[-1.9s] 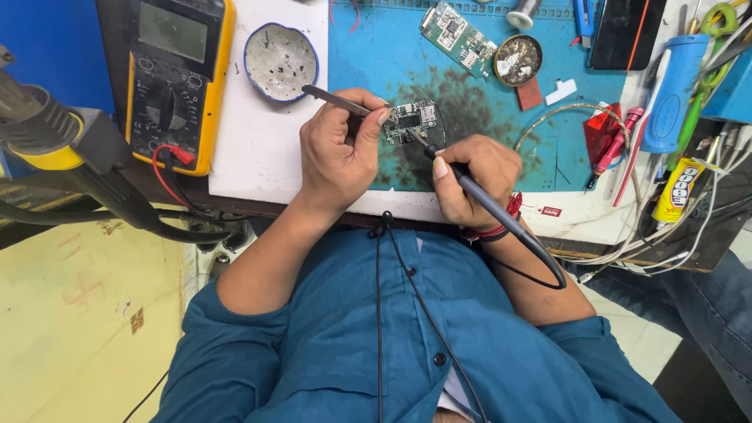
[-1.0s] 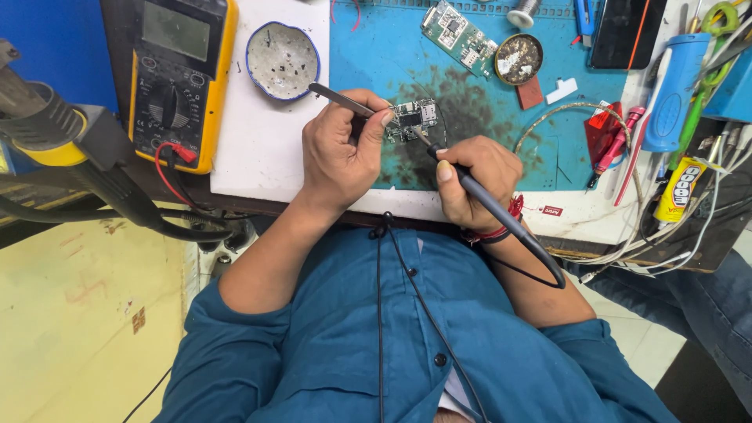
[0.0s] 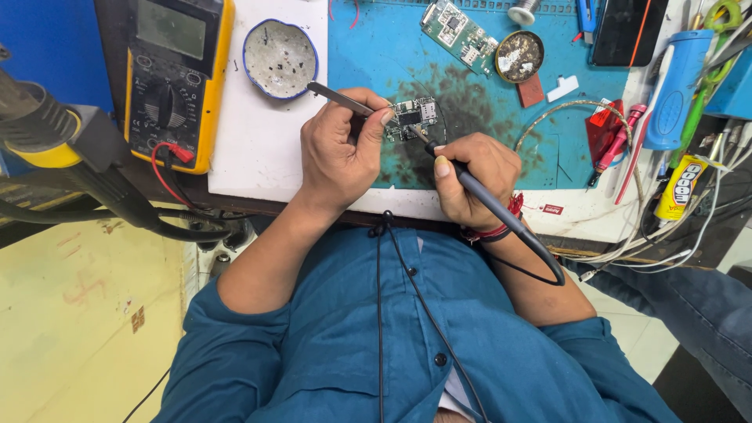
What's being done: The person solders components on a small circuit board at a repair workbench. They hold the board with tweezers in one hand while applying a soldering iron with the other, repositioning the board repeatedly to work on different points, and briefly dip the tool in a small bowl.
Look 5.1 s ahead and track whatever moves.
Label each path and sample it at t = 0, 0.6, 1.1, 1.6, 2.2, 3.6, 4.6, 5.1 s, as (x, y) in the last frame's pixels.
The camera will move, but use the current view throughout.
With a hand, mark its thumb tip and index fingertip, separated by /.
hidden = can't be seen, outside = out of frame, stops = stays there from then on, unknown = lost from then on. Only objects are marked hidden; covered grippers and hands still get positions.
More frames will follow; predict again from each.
grey soldering iron: (481, 192) (481, 186) (536, 122) (534, 129) (497, 175) stops
metal tweezers: (353, 105) (351, 98) (340, 83) (345, 86) (352, 104) stops
left hand: (386, 109)/(380, 108) (385, 101)/(380, 100) (376, 87)/(369, 84) (378, 90)/(373, 87) (385, 107)/(380, 103) stops
right hand: (438, 155)/(446, 153) (442, 148)/(445, 150) (516, 98)/(496, 93) (499, 100)/(490, 106) (448, 139)/(451, 144) stops

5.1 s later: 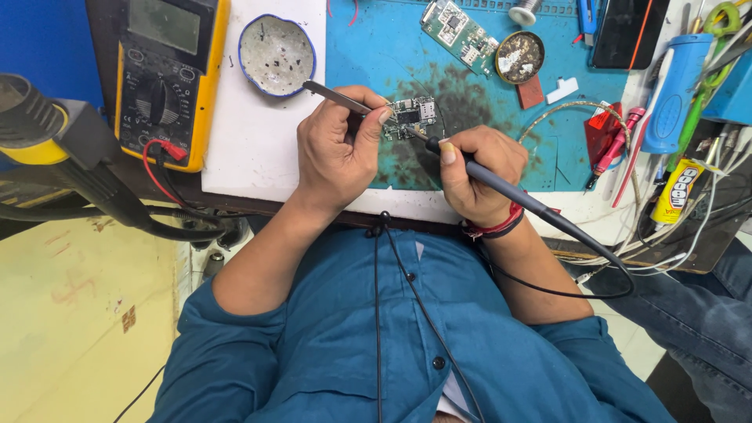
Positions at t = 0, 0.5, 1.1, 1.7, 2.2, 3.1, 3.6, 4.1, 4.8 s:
grey soldering iron: (493, 181) (501, 180) (503, 159) (520, 177) stops
metal tweezers: (350, 103) (351, 104) (343, 160) (369, 115) (380, 119) stops
left hand: (384, 107)/(379, 103) (385, 108)/(380, 104) (375, 152)/(365, 138) (404, 120)/(399, 114) (412, 123)/(404, 118) stops
right hand: (445, 141)/(451, 148) (451, 142)/(456, 149) (460, 133)/(471, 118) (472, 140)/(476, 144) stops

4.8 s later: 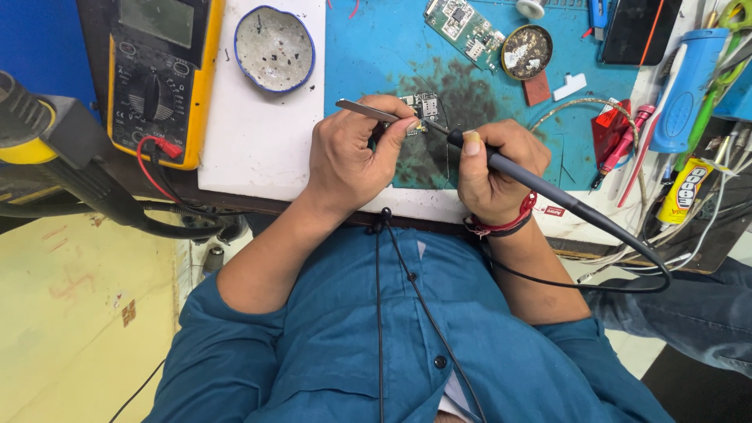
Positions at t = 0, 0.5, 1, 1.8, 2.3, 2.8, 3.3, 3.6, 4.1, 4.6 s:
grey soldering iron: (519, 173) (517, 173) (523, 173) (424, 138) (424, 144) (449, 145) (479, 139) (478, 146) (498, 150) (515, 163)
metal tweezers: (378, 114) (379, 113) (377, 111) (315, 108) (231, 62) (213, 63) (208, 62) (241, 112) (303, 98) (354, 111)
small dark circuit board: (416, 112) (416, 112) (416, 112) (400, 106) (394, 111) stops
left hand: (413, 118)/(405, 113) (413, 119)/(405, 113) (412, 117)/(407, 111) (366, 103)/(355, 89) (279, 44)/(263, 31) (259, 40)/(250, 30) (262, 43)/(253, 35) (286, 82)/(276, 77) (350, 91)/(345, 83) (393, 104)/(392, 98)
right hand: (471, 133)/(476, 141) (468, 133)/(473, 140) (474, 133)/(478, 136) (385, 127)/(418, 65) (384, 140)/(416, 81) (414, 128)/(436, 68) (454, 104)/(472, 68) (452, 111)/(468, 73) (458, 114)/(474, 89) (458, 130)/(462, 121)

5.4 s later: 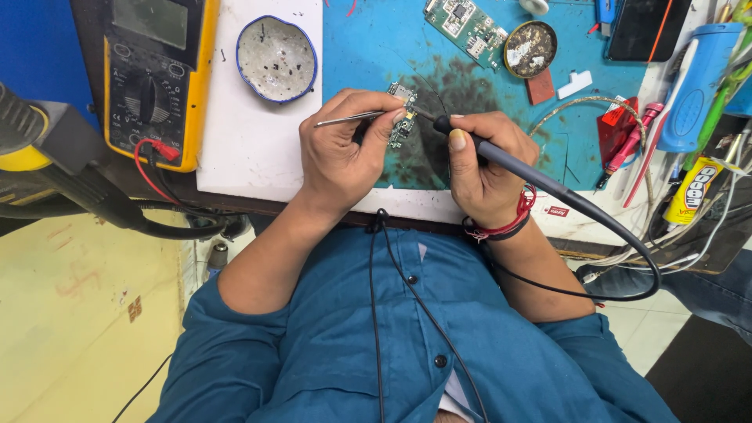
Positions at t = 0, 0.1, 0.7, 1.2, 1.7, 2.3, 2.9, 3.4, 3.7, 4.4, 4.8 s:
grey soldering iron: (512, 163) (512, 164) (506, 167) (506, 167) (504, 171) (499, 178) (500, 178) (500, 178) (501, 175) (501, 177) (445, 163)
right hand: (454, 128)/(457, 121) (454, 129)/(456, 121) (453, 130)/(456, 124) (454, 131)/(456, 125) (450, 136)/(457, 129) (447, 142)/(459, 134) (449, 141)/(459, 132) (449, 141)/(459, 134) (452, 138)/(461, 131) (449, 141)/(459, 133) (423, 131)/(427, 101)

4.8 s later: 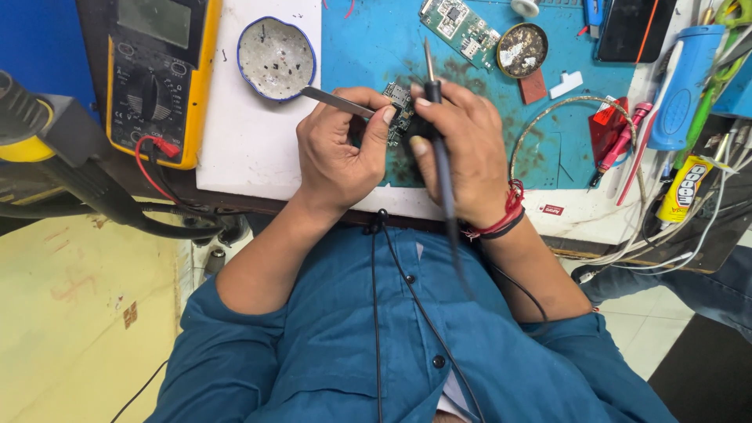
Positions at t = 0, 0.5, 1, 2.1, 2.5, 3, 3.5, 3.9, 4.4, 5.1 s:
grey soldering iron: (442, 165) (439, 177) (441, 176) (488, 194) (486, 195) (487, 194) (497, 192) (480, 203) stops
metal tweezers: (349, 107) (350, 107) (350, 106) (349, 98) (351, 98) (352, 97) (350, 90) stops
left hand: (387, 107)/(382, 103) (386, 103)/(381, 100) (386, 102)/(381, 99) (389, 100)/(382, 100) (390, 101)/(383, 101) (390, 100)/(383, 99) stops
right hand: (419, 134)/(423, 104) (408, 141)/(415, 112) (418, 137)/(421, 118) (430, 152)/(436, 149) (430, 154)/(436, 151) (429, 152)/(435, 149) (439, 150)/(445, 144) (433, 160)/(439, 150) stops

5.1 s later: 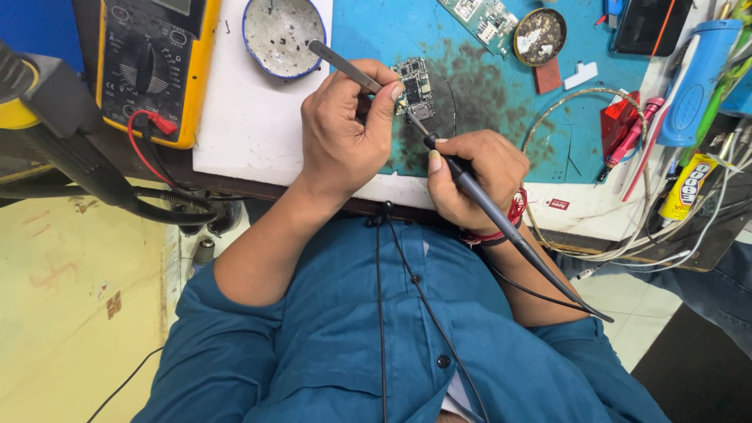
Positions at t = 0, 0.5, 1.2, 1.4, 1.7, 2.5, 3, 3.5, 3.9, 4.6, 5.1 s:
grey soldering iron: (482, 197) (481, 201) (478, 199) (478, 199) (479, 199) (479, 199) (478, 200) (483, 200) (519, 184) (494, 192) (494, 192)
right hand: (435, 152)/(442, 143) (436, 155)/(443, 148) (434, 154)/(442, 147) (434, 153)/(443, 148) (435, 155)/(442, 147) (434, 155)/(442, 149) (435, 155)/(442, 150) (443, 151)/(450, 141) (446, 147)/(464, 131) (438, 145)/(447, 143) (440, 147)/(447, 146)

